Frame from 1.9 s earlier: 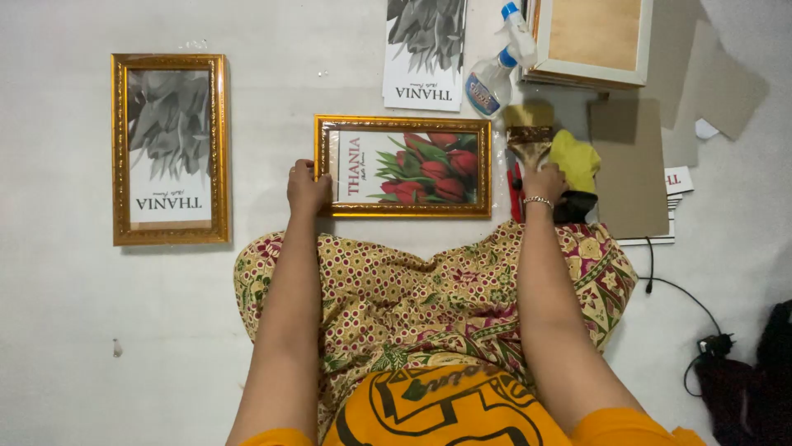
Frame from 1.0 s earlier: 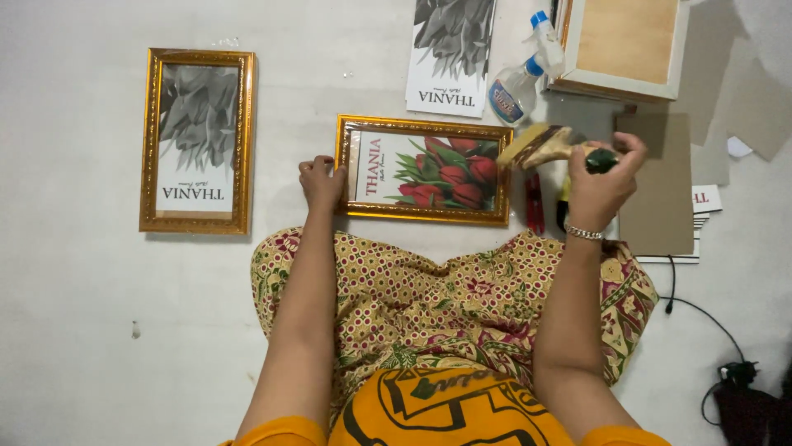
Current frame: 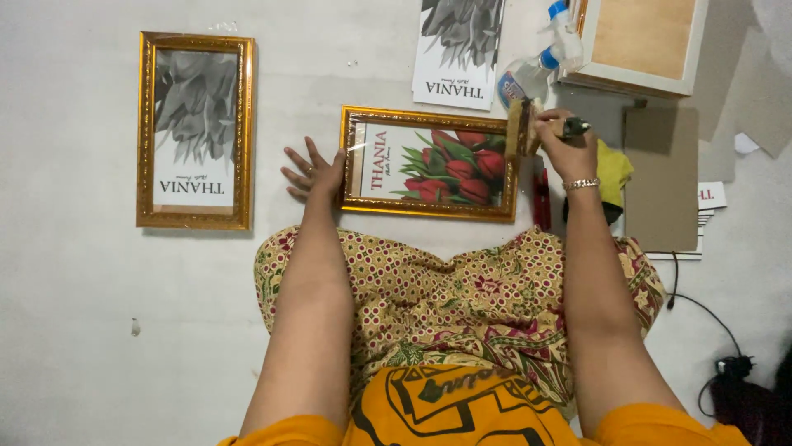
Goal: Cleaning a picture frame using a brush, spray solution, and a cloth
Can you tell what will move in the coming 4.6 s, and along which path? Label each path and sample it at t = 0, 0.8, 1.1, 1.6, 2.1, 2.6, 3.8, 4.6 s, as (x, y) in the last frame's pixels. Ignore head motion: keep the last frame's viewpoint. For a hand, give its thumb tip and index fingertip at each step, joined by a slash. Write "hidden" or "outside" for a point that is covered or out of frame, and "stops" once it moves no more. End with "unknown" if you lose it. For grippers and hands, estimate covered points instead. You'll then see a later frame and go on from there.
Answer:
wide wooden paintbrush: (538, 128) (507, 134) (402, 127) (384, 175) (375, 156) (524, 180) (476, 93) (400, 179)
right hand: (535, 126)/(539, 119) (514, 153)/(511, 134) (411, 141)/(402, 123) (374, 163)/(381, 161) (379, 151)/(379, 143) (522, 183)/(528, 170) (479, 114)/(480, 104) (404, 175)/(401, 171)

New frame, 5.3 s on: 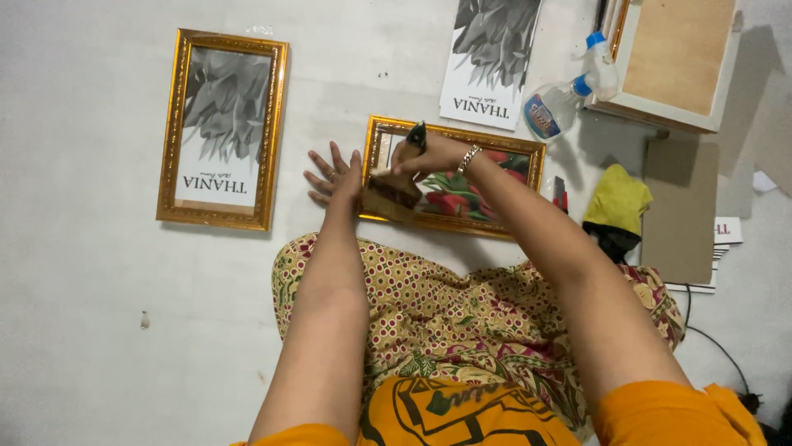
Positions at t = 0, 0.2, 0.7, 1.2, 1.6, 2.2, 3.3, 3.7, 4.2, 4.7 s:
wide wooden paintbrush: (397, 181) (413, 104) (475, 144) (481, 165) (509, 174) (438, 187) (663, 215) (688, 193) (637, 186) (642, 192)
right hand: (397, 172)/(395, 164) (406, 101)/(418, 96) (461, 141)/(466, 131) (459, 157)/(465, 149) (484, 176)/(489, 170) (429, 187)/(434, 178) (565, 182)/(578, 183) (586, 172)/(586, 164) (567, 188)/(585, 175) (564, 139)/(579, 127)

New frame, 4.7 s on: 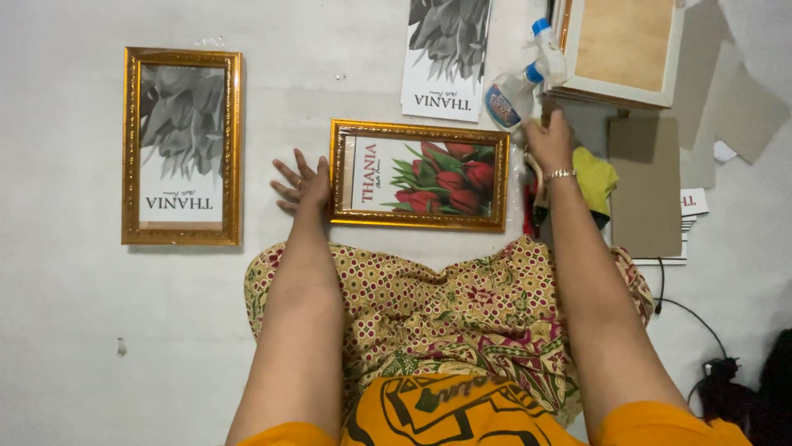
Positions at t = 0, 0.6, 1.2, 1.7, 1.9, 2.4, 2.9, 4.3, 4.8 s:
clear spray bottle with blue nozzle: (520, 89) (539, 117) (483, 185) (512, 161) (524, 84) (516, 59) stops
yellow and black cloth: (594, 182) (594, 182) (594, 182) (594, 182) (594, 182) (594, 182) (576, 187) (376, 193) (451, 193)
right hand: (527, 124)/(541, 112) (545, 97)/(555, 68) (460, 194)/(476, 184) (492, 130)/(509, 111) (523, 58)/(556, 34) (552, 82)/(563, 65) (566, 187)/(594, 167) (379, 212)/(375, 199) (453, 206)/(449, 193)

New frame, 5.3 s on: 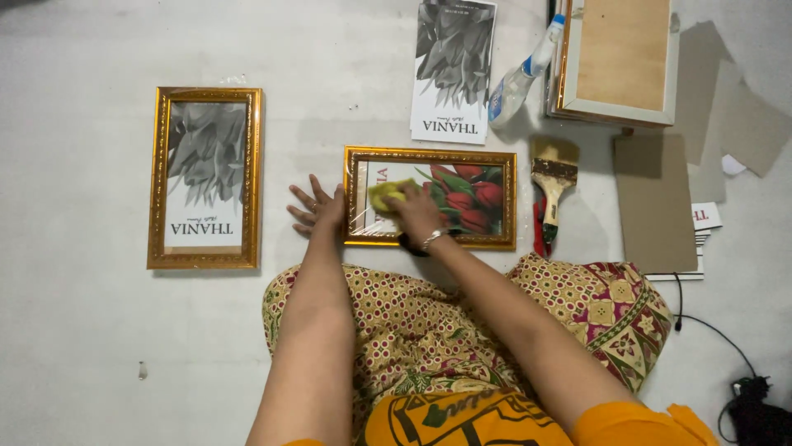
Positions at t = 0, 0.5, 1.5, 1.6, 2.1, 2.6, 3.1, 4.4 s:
yellow and black cloth: (392, 197) (453, 180) (465, 161) (428, 159) (418, 168) (446, 153) (380, 163) (474, 194)
right hand: (391, 211)/(385, 198) (446, 199)/(447, 178) (454, 183)/(462, 159) (422, 183)/(426, 156) (426, 187)/(415, 166) (435, 173)/(445, 148) (392, 183)/(377, 161) (482, 210)/(471, 197)

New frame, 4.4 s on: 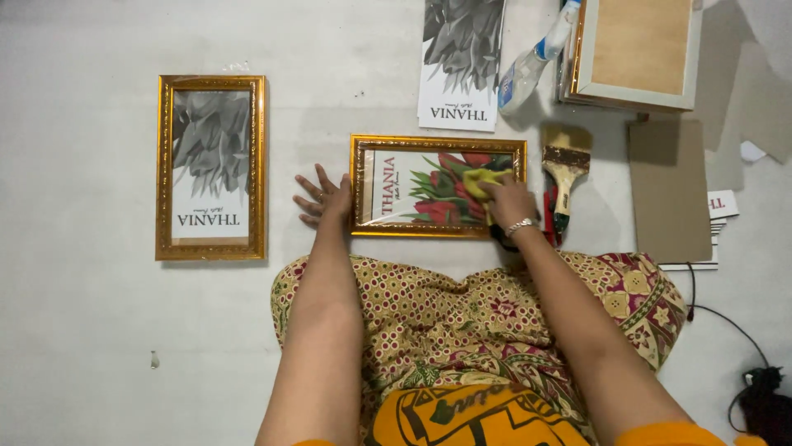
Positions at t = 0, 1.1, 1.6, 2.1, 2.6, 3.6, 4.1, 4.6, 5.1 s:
yellow and black cloth: (483, 185) (487, 212) (391, 206) (447, 184) (408, 174) (454, 147) (378, 161) (505, 165) (370, 178)
right hand: (491, 201)/(480, 188) (500, 217)/(488, 210) (401, 216)/(393, 208) (456, 200)/(449, 186) (409, 193)/(403, 173) (441, 166)/(450, 142) (384, 181)/(373, 161) (488, 182)/(502, 159) (369, 196)/(360, 177)

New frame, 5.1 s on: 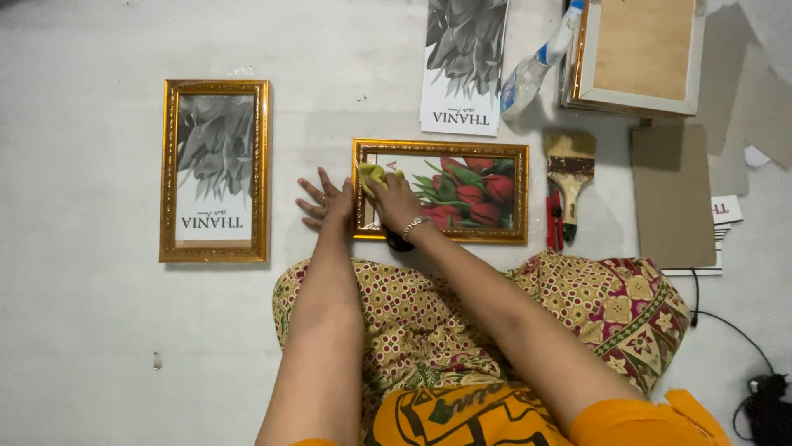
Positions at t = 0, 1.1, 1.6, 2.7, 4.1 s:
yellow and black cloth: (374, 180) (376, 205) (486, 220) (481, 153) (463, 170)
right hand: (373, 198)/(365, 179) (390, 221)/(380, 209) (494, 224)/(487, 221) (465, 169)/(479, 150) (455, 190)/(464, 172)

